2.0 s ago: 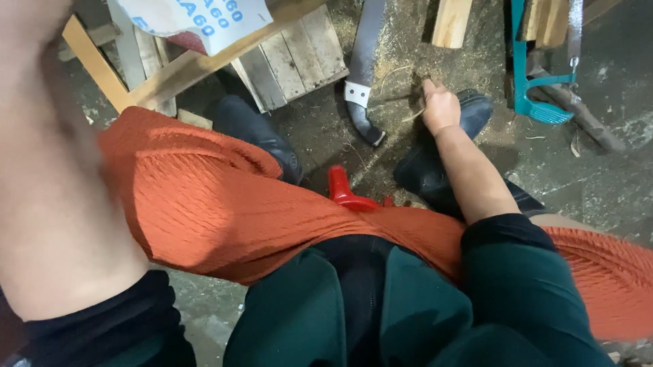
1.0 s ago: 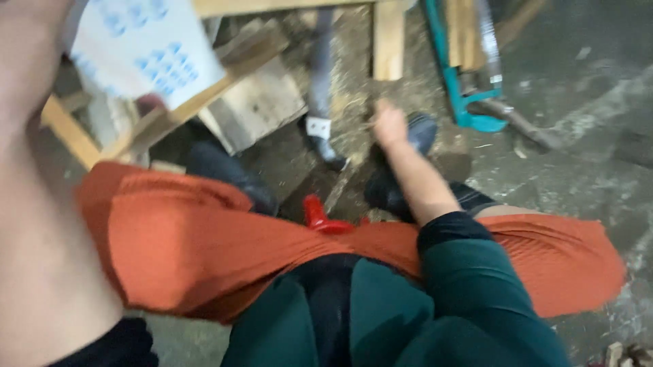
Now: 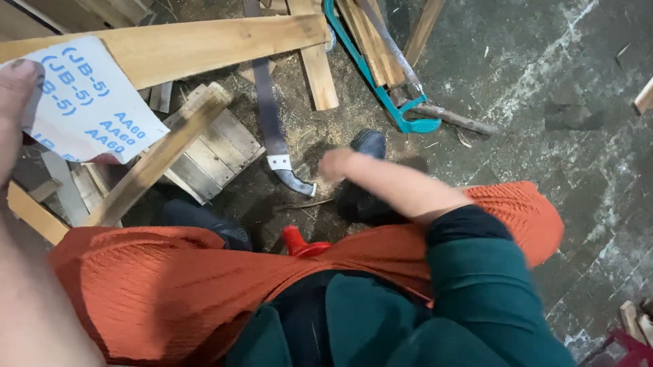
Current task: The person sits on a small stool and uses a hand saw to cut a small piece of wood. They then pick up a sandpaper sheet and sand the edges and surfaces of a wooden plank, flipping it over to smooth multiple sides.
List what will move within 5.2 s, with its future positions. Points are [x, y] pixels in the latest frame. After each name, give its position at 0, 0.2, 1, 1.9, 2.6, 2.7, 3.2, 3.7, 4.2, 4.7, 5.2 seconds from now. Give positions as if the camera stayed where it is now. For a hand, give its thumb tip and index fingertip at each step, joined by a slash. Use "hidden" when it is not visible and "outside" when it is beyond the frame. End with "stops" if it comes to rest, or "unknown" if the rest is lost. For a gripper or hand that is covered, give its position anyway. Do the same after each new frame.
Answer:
white sandpaper sheet with blue print: [84, 102] [90, 108] [70, 122] [71, 116] [70, 121] [68, 122] [67, 124] [111, 96] [85, 124] [234, 34] [249, 34]
long light wooden plank: [189, 49] [186, 53] [173, 61] [176, 54] [170, 56] [169, 56] [168, 56] [171, 58] [170, 60] [163, 64] [158, 61]
left hand: [20, 67]/[42, 77] [28, 77]/[35, 76] [3, 93]/[10, 87] [13, 90]/outside [12, 96]/outside [13, 96]/outside [13, 98]/outside [6, 91]/outside outside [2, 90]/outside outside
right hand: [334, 185]/[337, 177] [412, 121]/[388, 105] unknown

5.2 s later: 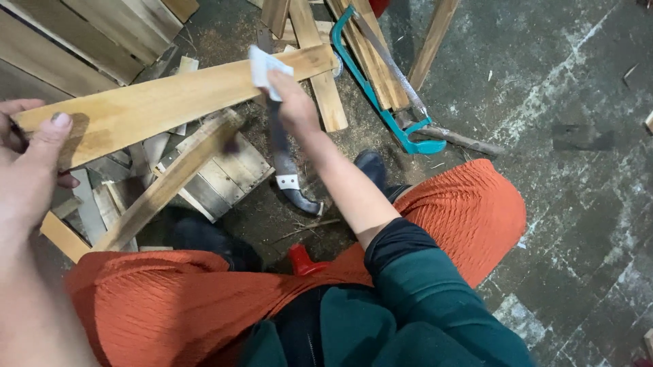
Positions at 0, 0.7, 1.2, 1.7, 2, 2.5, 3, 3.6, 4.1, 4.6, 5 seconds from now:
white sandpaper sheet with blue print: [267, 70] [261, 73] [213, 87] [192, 99] [270, 75] [234, 78] [198, 94] [186, 99] [177, 106] [208, 93] [187, 102]
right hand: [272, 82]/[266, 72] [268, 89]/[255, 76] [223, 105]/[214, 85] [206, 125]/[194, 97] [275, 89]/[266, 78] [255, 92]/[233, 78] [212, 118]/[201, 93] [201, 127]/[191, 98] [197, 129]/[185, 104] [231, 107]/[212, 90] [203, 132]/[195, 101]

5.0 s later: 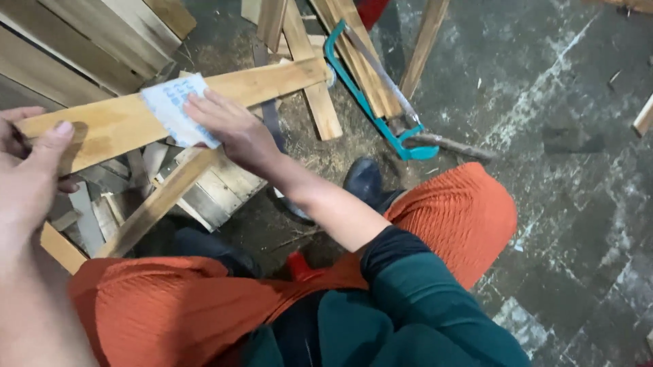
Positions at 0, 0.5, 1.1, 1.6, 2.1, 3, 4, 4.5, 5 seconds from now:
white sandpaper sheet with blue print: [181, 109] [162, 115] [188, 101] [175, 111] [167, 114] [189, 100] [201, 92] stops
right hand: [197, 139]/[189, 109] [187, 134]/[172, 111] [200, 130]/[191, 99] [187, 136]/[176, 110] [196, 126]/[175, 111] [199, 118]/[189, 100] [212, 115]/[201, 93] stops

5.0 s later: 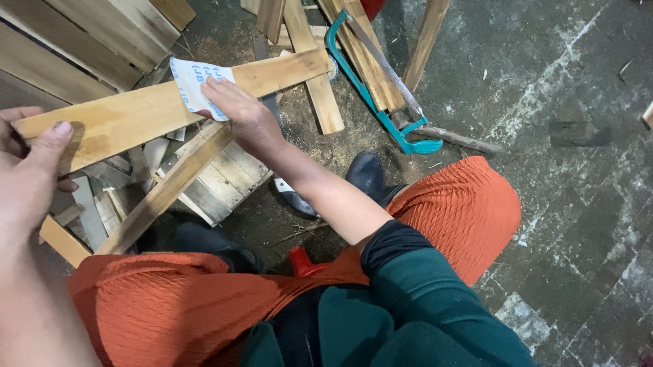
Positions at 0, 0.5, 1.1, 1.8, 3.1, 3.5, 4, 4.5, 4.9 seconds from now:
white sandpaper sheet with blue print: [202, 88] [202, 87] [201, 86] [202, 87] [155, 117] [208, 83] [152, 115] [158, 92] [110, 114]
long light wooden plank: [178, 103] [179, 101] [178, 102] [178, 102] [193, 100] [179, 104] [192, 99] [201, 98] [207, 100]
left hand: [60, 129]/[32, 112] [58, 129]/[31, 111] [56, 129]/[29, 110] [57, 129]/[30, 111] [62, 132]/[33, 114] [63, 133]/[34, 114] [66, 134]/[34, 116] [75, 131]/[49, 117] [97, 159]/[36, 86]
right hand: [210, 110]/[202, 90] [210, 110]/[202, 88] [213, 108]/[202, 88] [208, 111]/[201, 89] [174, 152]/[161, 116] [227, 105]/[214, 82] [167, 156]/[167, 111] [186, 114]/[168, 96] [181, 126]/[134, 113]

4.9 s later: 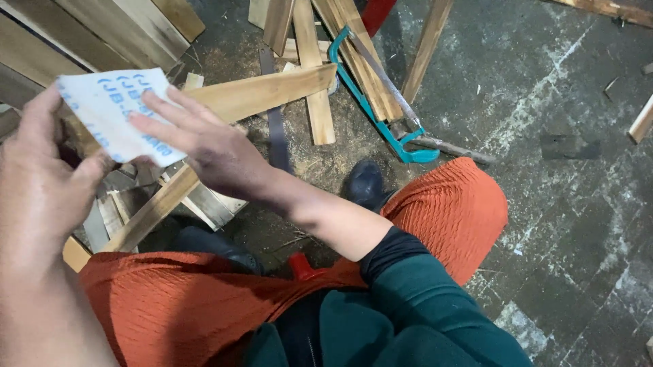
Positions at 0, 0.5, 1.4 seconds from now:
white sandpaper sheet with blue print: [122, 114] [118, 124] [109, 144]
long light wooden plank: [214, 104] [225, 110] [197, 132]
left hand: [107, 157]/[55, 85] [139, 168]/[80, 85] [117, 194]/[88, 149]
right hand: [189, 128]/[146, 114] [180, 144]/[138, 122] [464, 153]/[463, 150]

